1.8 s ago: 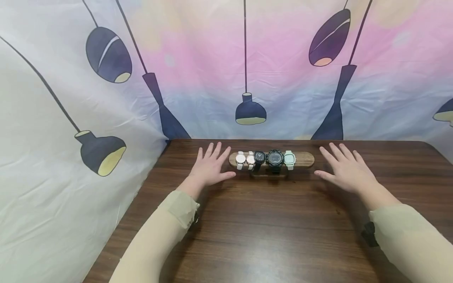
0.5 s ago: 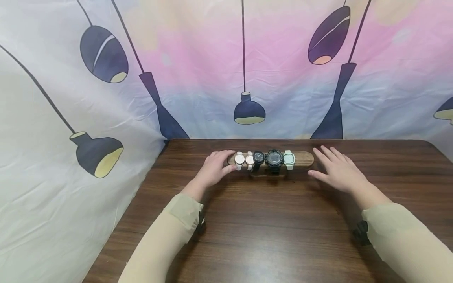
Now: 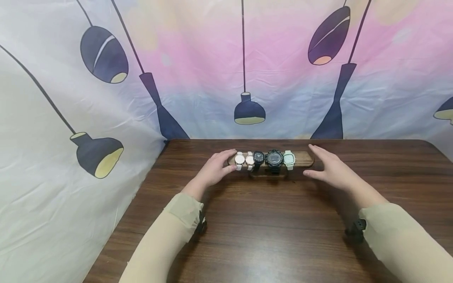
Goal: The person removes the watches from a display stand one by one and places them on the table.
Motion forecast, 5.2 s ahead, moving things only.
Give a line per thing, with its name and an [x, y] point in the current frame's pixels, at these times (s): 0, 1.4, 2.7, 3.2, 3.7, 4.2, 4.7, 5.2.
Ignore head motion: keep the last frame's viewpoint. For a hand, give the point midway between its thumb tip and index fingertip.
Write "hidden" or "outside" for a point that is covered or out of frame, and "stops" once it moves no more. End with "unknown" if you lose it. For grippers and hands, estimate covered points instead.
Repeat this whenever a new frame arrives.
pale green digital watch: [289, 160] [289, 161] [291, 162] [294, 161] [297, 161] stops
right hand: [301, 158] [280, 161] [281, 162] [285, 162] [288, 162] stops

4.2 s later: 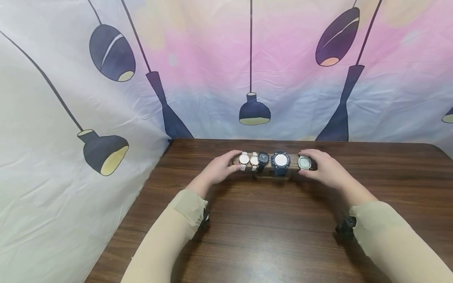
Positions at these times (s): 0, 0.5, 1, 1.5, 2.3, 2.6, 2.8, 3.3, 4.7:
pale green digital watch: [304, 163] [305, 163] [305, 164] [305, 163] [313, 164] [314, 164] [313, 164] [315, 164] [316, 166]
right hand: [295, 163] [295, 164] [295, 163] [296, 164] [304, 164] stops

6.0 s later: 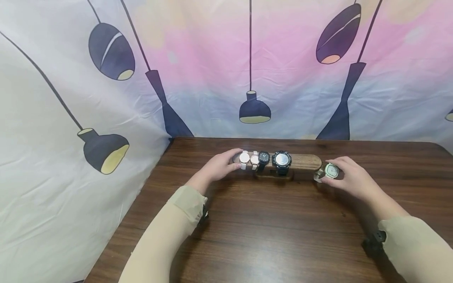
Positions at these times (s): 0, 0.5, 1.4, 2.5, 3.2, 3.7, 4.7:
pale green digital watch: [329, 171] [333, 177] [334, 186] [334, 195] [335, 196] stops
right hand: [320, 172] [324, 178] [327, 187] [333, 195] [336, 197] stops

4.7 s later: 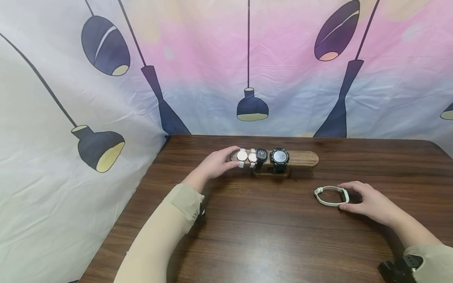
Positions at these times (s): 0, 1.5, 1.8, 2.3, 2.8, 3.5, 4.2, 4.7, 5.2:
right hand: [334, 197] [334, 196] [334, 193] [333, 186] [331, 181] [326, 174] [321, 168] [314, 166] [310, 164]

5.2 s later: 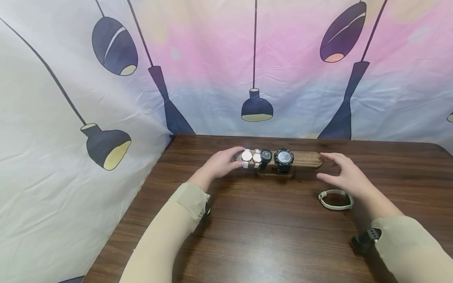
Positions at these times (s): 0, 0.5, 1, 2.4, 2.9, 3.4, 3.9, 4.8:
right hand: [315, 165] [310, 162] [306, 160] [292, 158] [287, 157] [284, 157] [280, 158] [278, 157]

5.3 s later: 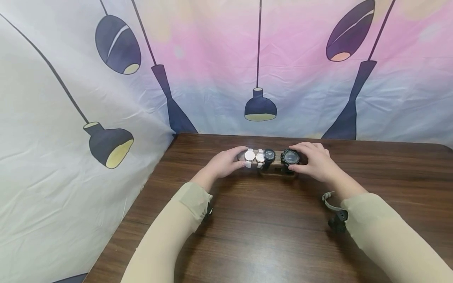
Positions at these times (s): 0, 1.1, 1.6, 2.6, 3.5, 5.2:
large black sports watch: [291, 158] [298, 158] [302, 159] [311, 160] [317, 159] [323, 161]
right hand: [284, 157] [292, 158] [296, 158] [305, 159] [310, 159] [317, 162]

